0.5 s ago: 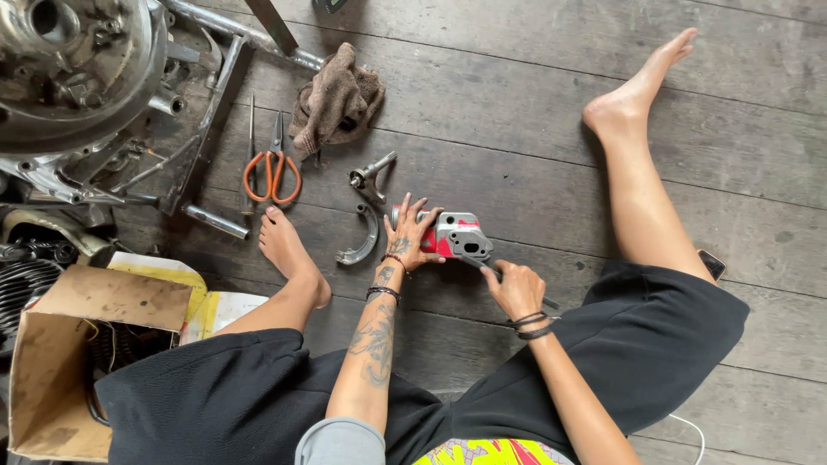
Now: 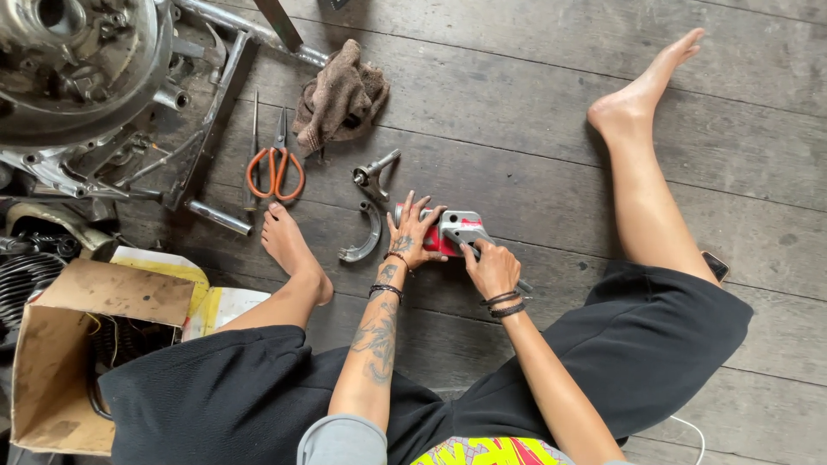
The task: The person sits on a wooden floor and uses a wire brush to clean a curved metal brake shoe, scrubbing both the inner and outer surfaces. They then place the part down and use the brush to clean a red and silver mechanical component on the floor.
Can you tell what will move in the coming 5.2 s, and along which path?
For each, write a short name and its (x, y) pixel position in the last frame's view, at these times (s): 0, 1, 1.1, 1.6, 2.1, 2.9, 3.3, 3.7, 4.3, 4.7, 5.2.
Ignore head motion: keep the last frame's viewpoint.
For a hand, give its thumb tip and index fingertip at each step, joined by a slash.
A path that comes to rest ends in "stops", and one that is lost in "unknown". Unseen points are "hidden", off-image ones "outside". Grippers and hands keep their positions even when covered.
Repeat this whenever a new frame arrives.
gray-handled wire brush: (486, 260) (510, 241) (506, 239) (507, 268) (506, 255) (504, 257) (502, 257) (492, 260) (494, 241) (495, 242) (487, 252)
right hand: (465, 248)/(477, 255) (489, 227)/(500, 229) (484, 225)/(496, 228) (478, 257)/(490, 259) (486, 242)/(496, 244) (481, 244)/(491, 246) (480, 242)/(490, 243) (466, 248)/(476, 249) (472, 229)/(481, 229) (470, 231)/(480, 231) (464, 243)/(474, 243)

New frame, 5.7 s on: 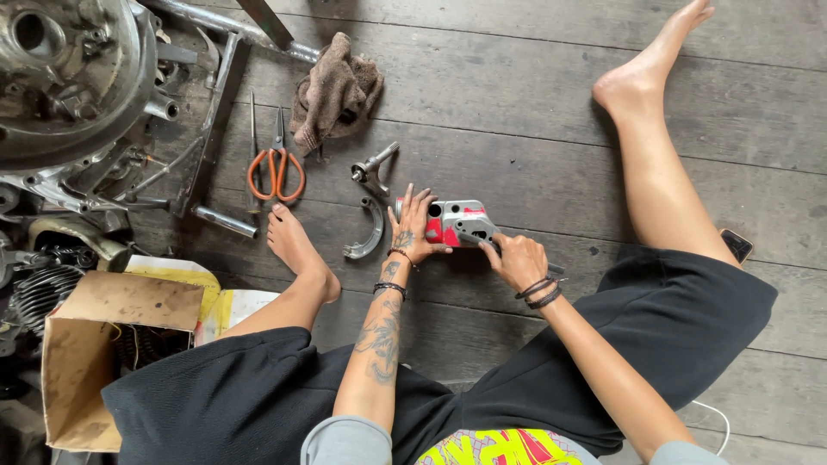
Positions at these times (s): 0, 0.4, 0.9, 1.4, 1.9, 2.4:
left hand: (453, 254)/(438, 199) (453, 253)/(438, 199) (452, 255)/(437, 200) (450, 256)/(435, 203) (450, 253)/(435, 204) (454, 198)/(433, 180)

